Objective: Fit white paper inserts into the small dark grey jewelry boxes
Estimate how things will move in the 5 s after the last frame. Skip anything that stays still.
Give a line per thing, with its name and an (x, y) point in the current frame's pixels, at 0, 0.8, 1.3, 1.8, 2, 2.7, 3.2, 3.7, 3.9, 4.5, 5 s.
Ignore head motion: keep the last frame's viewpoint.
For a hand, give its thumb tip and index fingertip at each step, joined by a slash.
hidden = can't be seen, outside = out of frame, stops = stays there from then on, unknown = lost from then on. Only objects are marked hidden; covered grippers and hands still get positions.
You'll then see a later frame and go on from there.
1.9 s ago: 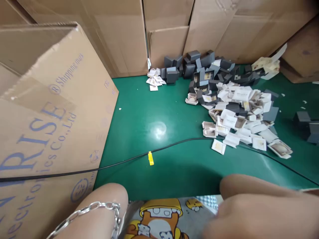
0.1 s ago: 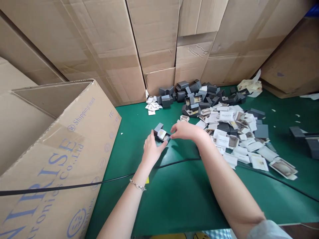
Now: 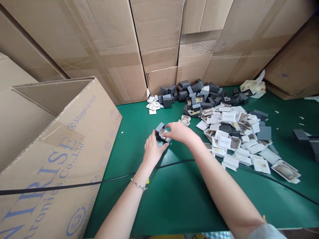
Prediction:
dark grey jewelry box: (161, 133) (160, 136) (160, 137) (156, 138) (154, 135) (154, 140) (153, 138) stops
flat white paper insert: hidden hidden hidden (185, 113) (171, 112) (152, 135) (149, 138) (150, 138) (148, 138) hidden hidden
left hand: (166, 144)/(156, 130) (161, 141)/(155, 133) (160, 141)/(153, 132) (153, 136)/(151, 130) (151, 134)/(152, 131) (144, 132)/(152, 131) (142, 129)/(152, 128) (143, 130)/(151, 129) (144, 132)/(149, 129) (151, 141)/(150, 129) (153, 140)/(148, 128)
right hand: (164, 137)/(167, 133) (169, 134)/(162, 131) (193, 126)/(195, 130) (188, 117)/(186, 118) (176, 118)/(170, 108) (159, 133)/(151, 135) (158, 138)/(154, 142) (157, 139)/(154, 143) (155, 140)/(152, 143) (160, 138)/(153, 143) (159, 135)/(157, 134)

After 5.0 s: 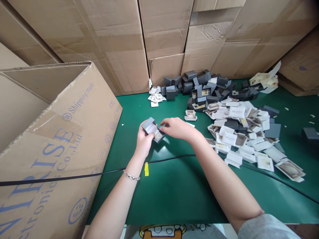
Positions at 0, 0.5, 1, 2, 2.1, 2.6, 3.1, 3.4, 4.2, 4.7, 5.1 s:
dark grey jewelry box: (154, 130) (153, 130) (154, 131) (151, 132) (151, 132) (151, 131) (152, 130) (154, 129) (151, 127) (150, 127) (147, 126)
flat white paper insert: (191, 125) (191, 125) (191, 125) (191, 125) (191, 125) (188, 127) (177, 127) (160, 130) (157, 130) (154, 131) (150, 128)
left hand: (155, 134)/(150, 121) (157, 133)/(150, 121) (156, 128)/(150, 121) (153, 126)/(152, 125) (154, 126)/(153, 124) (156, 131)/(154, 126) (154, 129)/(149, 123) (155, 128)/(151, 122) (152, 126)/(149, 121) (151, 126)/(150, 121) (141, 123)/(149, 120)
right hand: (162, 129)/(160, 127) (158, 133)/(155, 134) (158, 134)/(156, 134) (159, 133)/(158, 137) (156, 132)/(158, 137) (190, 131)/(192, 126) (179, 128)/(184, 127) (164, 129)/(169, 130) (164, 126)/(158, 127) (158, 127)/(152, 128) (156, 127)/(150, 124)

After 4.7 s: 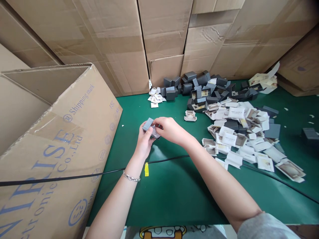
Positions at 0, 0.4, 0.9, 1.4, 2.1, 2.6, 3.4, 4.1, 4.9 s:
dark grey jewelry box: (151, 128) (148, 127) (147, 127) (150, 128) (154, 131) (159, 137) (156, 142) stops
folded white paper tray insert: (190, 116) (190, 116) (190, 116) (190, 116) (186, 117) (176, 118) (164, 119) (146, 126) (147, 124)
left hand: (151, 127)/(150, 122) (141, 124)/(149, 121) (143, 125)/(148, 120) (145, 125)/(146, 120) (151, 126)/(153, 125) (158, 131)/(157, 130) (152, 129)/(146, 118) (152, 126)/(145, 118) (146, 125)/(147, 119)
right hand: (158, 128)/(152, 129) (156, 128)/(150, 125) (153, 127)/(149, 129) (155, 127)/(155, 120) (189, 122)/(186, 111) (179, 124)/(173, 113) (169, 126)/(161, 113) (157, 127)/(146, 120) (145, 135)/(140, 116)

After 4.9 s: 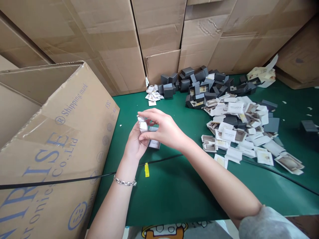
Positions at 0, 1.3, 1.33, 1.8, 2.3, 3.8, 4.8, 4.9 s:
folded white paper tray insert: (143, 124) (136, 127) (136, 127) (140, 127) (145, 127) (151, 131) (157, 115) (162, 110)
left hand: (143, 124)/(145, 118) (139, 123)/(142, 123) (139, 123)/(142, 123) (131, 124)/(138, 114) (139, 126)/(139, 113) (145, 123)/(152, 126) (146, 126)/(146, 126) (157, 135)/(148, 129)
right hand: (142, 135)/(136, 116) (150, 128)/(147, 127) (149, 128)/(146, 126) (139, 134)/(138, 123) (148, 133)/(143, 125) (153, 132)/(148, 128) (156, 124)/(152, 110) (159, 119)/(157, 105)

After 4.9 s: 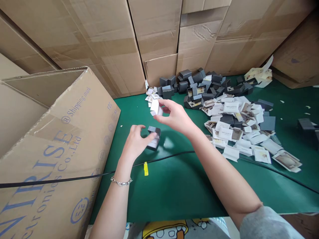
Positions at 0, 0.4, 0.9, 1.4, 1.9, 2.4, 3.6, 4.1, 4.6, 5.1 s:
dark grey jewelry box: (154, 137) (153, 135) (147, 126) (138, 123) (136, 125) (134, 125) (131, 127) (132, 129) (135, 129) (135, 128)
folded white paper tray insert: (156, 108) (148, 119) (155, 119) (147, 120) (146, 127) (145, 127) hidden (138, 132) (138, 132) (133, 130)
left hand: (154, 133)/(146, 128) (155, 141)/(151, 128) (148, 126)/(136, 114) (136, 123)/(126, 112) (137, 123)/(124, 112) (137, 124)/(123, 111) (132, 124)/(121, 112) (123, 120)/(119, 113) (126, 120)/(126, 113) (124, 122)/(125, 117)
right hand: (155, 117)/(153, 105) (149, 124)/(147, 114) (152, 120)/(152, 117) (147, 127)/(145, 113) (147, 134)/(142, 123) (144, 132)/(141, 127) (139, 135)/(143, 137) (136, 138)/(138, 133) (132, 141)/(140, 137) (137, 139)/(138, 133)

